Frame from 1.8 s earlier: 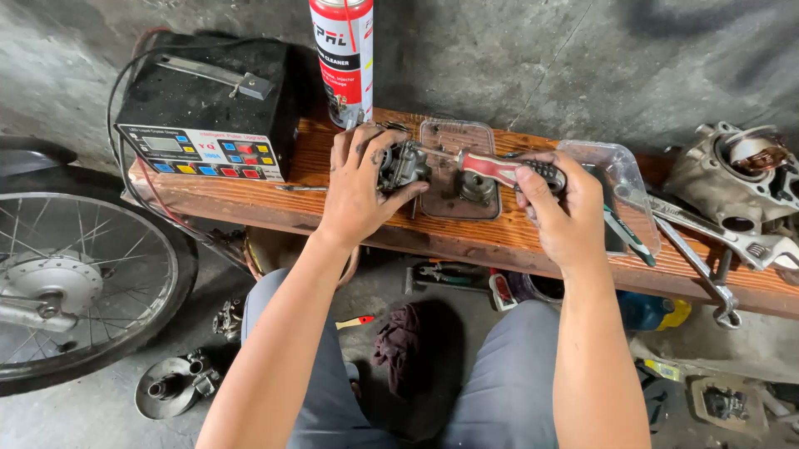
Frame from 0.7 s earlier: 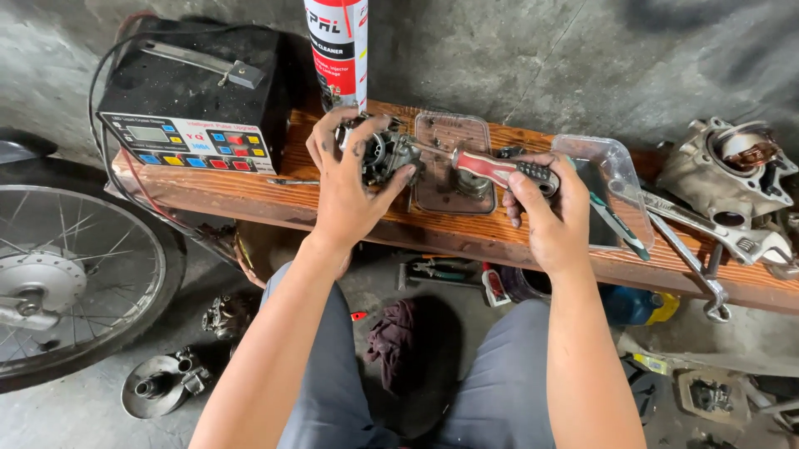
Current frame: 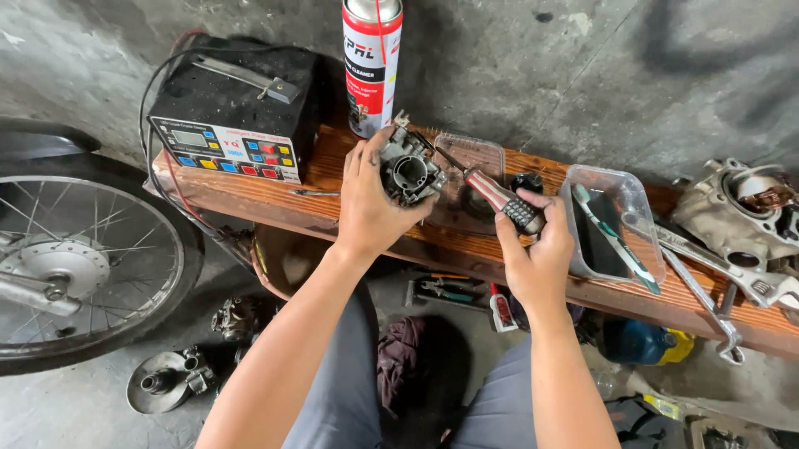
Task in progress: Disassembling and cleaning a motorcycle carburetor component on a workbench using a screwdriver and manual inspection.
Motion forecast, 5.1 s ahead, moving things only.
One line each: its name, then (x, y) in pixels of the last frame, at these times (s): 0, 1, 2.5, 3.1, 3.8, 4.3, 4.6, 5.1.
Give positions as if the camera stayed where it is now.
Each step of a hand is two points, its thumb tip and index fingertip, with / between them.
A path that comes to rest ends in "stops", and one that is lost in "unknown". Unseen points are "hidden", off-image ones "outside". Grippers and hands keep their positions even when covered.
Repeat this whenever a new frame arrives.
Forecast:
metal carburetor body: (407, 168) (385, 177) (416, 169) (419, 180) (392, 190) stops
screwdriver with red and black handle: (489, 190) (457, 209) stops
black diaphragm slide piston: (527, 185) (527, 185) (521, 163) (465, 146) (411, 166) (414, 179) (415, 179) (407, 179)
left hand: (432, 200)/(389, 128) (406, 195)/(406, 166) (434, 195)/(396, 137) (433, 204)/(393, 146) (420, 210)/(373, 151) stops
right hand: (505, 212)/(523, 194) (467, 231)/(478, 211) (507, 174)/(526, 161) (461, 162)/(483, 127) (412, 178)/(435, 167) (424, 200)/(437, 179) (429, 201)/(441, 179) (428, 188)/(430, 175)

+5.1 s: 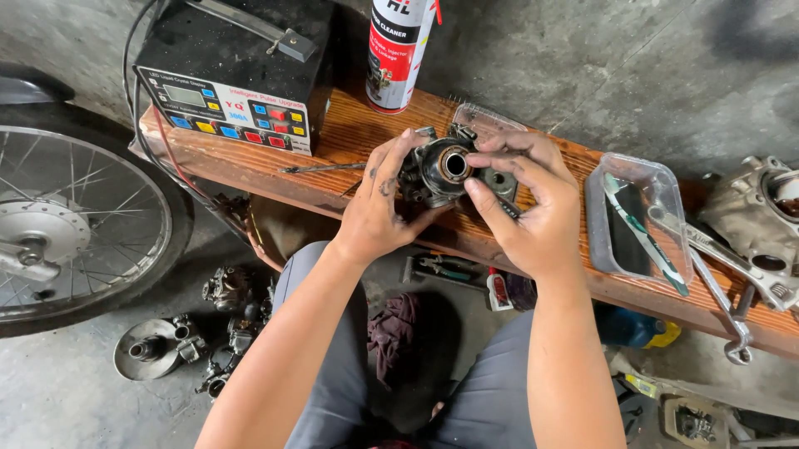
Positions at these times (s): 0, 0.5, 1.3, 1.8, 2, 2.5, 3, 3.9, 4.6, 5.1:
metal carburetor body: (426, 173) (429, 174) (434, 173) stops
left hand: (451, 197)/(408, 129) (449, 196)/(409, 131) (447, 199)/(412, 134) (448, 199)/(430, 145) (446, 197)/(427, 144) (448, 198)/(426, 146) (444, 199)/(428, 151) (452, 200)/(435, 176) (450, 202)/(438, 186) (448, 202)/(432, 190)
right hand: (470, 177)/(473, 161) (454, 185)/(468, 136) (450, 194)/(471, 139) (436, 178)/(470, 151) (429, 190)/(483, 135) (440, 184)/(469, 153) (431, 178)/(475, 151) (467, 191)/(481, 154) (461, 192)/(483, 160) (468, 180)/(483, 156)

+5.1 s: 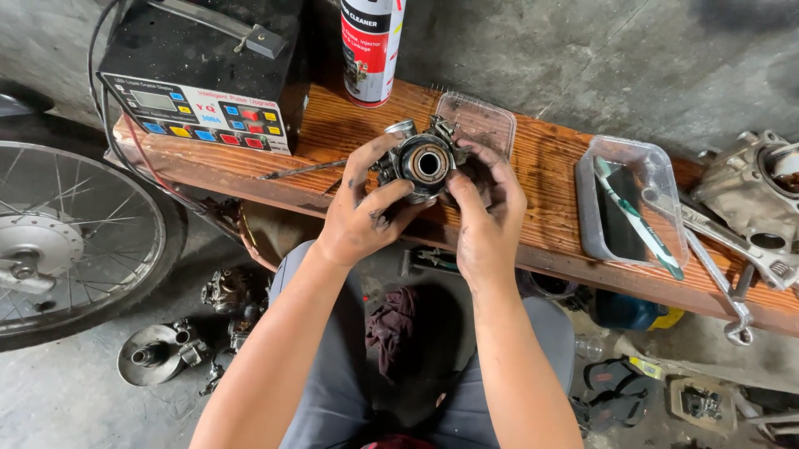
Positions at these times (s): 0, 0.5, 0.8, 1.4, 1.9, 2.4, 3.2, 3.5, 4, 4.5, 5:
black diaphragm slide piston: (427, 163) (429, 169) (427, 171) (428, 177) (425, 174) (425, 175) (422, 175) (422, 175) (421, 178) (418, 189) (418, 190)
left hand: (429, 195)/(410, 185) (427, 198)/(409, 191) (432, 200)/(402, 185) (431, 200)/(401, 178) (433, 193)/(404, 172) (431, 195)/(405, 173) (433, 194)/(405, 175) (434, 195)/(405, 174) (437, 216)/(402, 174) (417, 167)/(425, 156) (419, 162)/(427, 160)
right hand: (448, 172)/(463, 146) (450, 162)/(458, 154) (450, 163)/(461, 160) (433, 145)/(465, 165) (420, 167)/(460, 156) (417, 166)/(461, 154) (440, 149)/(452, 133) (435, 146)/(447, 134) (440, 152)/(442, 121) (443, 167)/(437, 136) (438, 165)/(436, 139)

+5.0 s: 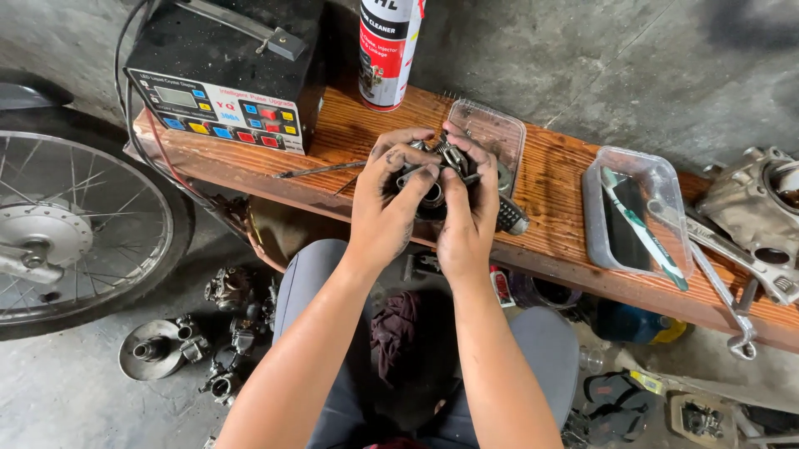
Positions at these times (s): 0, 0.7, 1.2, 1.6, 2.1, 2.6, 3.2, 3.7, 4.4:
left hand: (431, 164)/(439, 163) (421, 172)/(440, 162) (416, 180)/(433, 158) (408, 176)/(434, 157) (400, 176)/(431, 154) (442, 212)/(435, 154) (431, 207)/(435, 156) (415, 203)/(432, 157) (416, 200)/(432, 157)
right hand: (450, 168)/(448, 143) (454, 171)/(448, 143) (460, 180)/(462, 136) (458, 192)/(455, 139) (447, 204)/(454, 134) (444, 211)/(454, 133) (443, 211)/(457, 136) (451, 198)/(452, 140) (457, 190)/(457, 139)

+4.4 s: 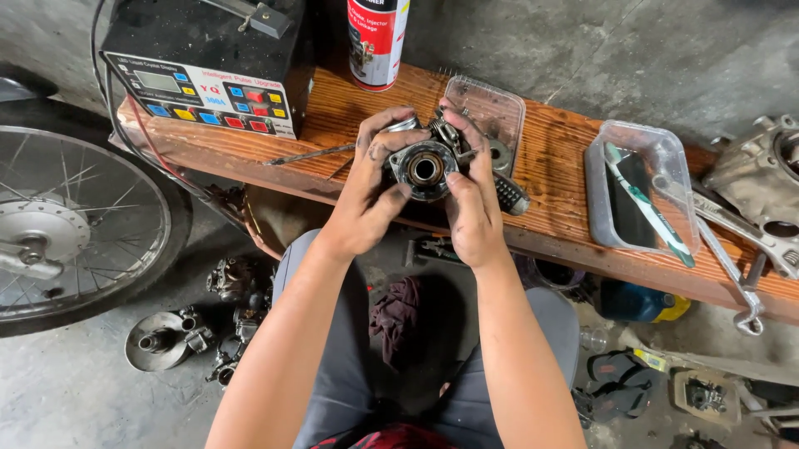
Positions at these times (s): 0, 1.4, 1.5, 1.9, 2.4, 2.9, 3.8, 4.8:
long coil spring: (453, 75) (453, 75) (453, 75) (453, 75) (453, 75) (453, 75) (453, 75) (482, 84)
left hand: (409, 182)/(426, 136) (436, 187)/(420, 129) (435, 188)/(418, 129) (437, 190)/(423, 139) (434, 144)/(421, 140) (440, 146)/(420, 142) (414, 142)/(424, 141) (393, 152)/(419, 145)
right hand: (453, 170)/(451, 117) (453, 180)/(454, 115) (455, 173)/(454, 115) (455, 162)/(452, 116) (451, 158)/(450, 118) (448, 158)/(449, 119) (448, 155)/(447, 117) (492, 87)/(494, 77)

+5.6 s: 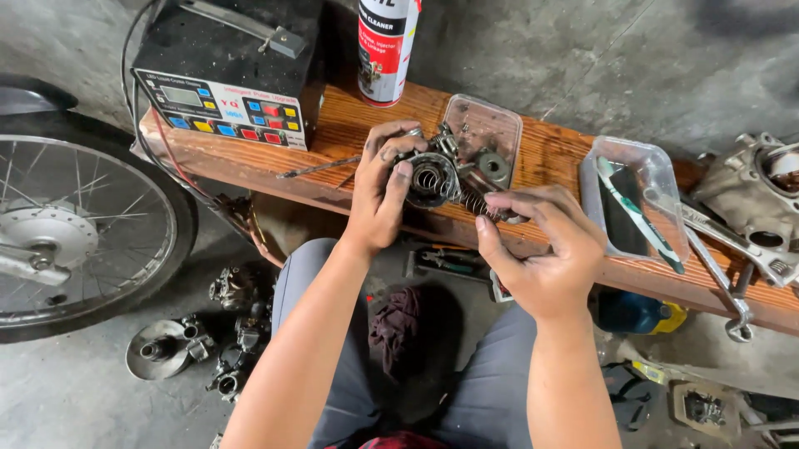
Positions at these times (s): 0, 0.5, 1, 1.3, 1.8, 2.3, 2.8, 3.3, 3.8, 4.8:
long coil spring: (462, 193) (447, 193) (435, 186) (432, 186) (426, 181) (426, 182) (428, 183) hidden hidden hidden
round metal carburetor cap: (492, 167) (492, 167) (492, 167) (492, 167) (492, 167) (497, 164) (520, 143) (436, 194) (437, 186) (426, 179)
left hand: (402, 162)/(425, 146) (422, 174)/(422, 151) (409, 177)/(423, 152) (429, 191)/(425, 150) (427, 189)/(425, 150) (426, 193)/(425, 151) (429, 192)/(425, 151) (418, 201)/(417, 141) (421, 196)/(428, 148) (423, 184)/(423, 151)
right hand: (481, 209)/(494, 204) (456, 203)/(467, 195) (429, 195)/(443, 190) (431, 189)/(437, 184) (518, 175)/(505, 151) (502, 185)/(490, 159) (516, 167)/(529, 121) (426, 219)/(458, 170) (428, 208)/(461, 162) (423, 206)/(447, 157)

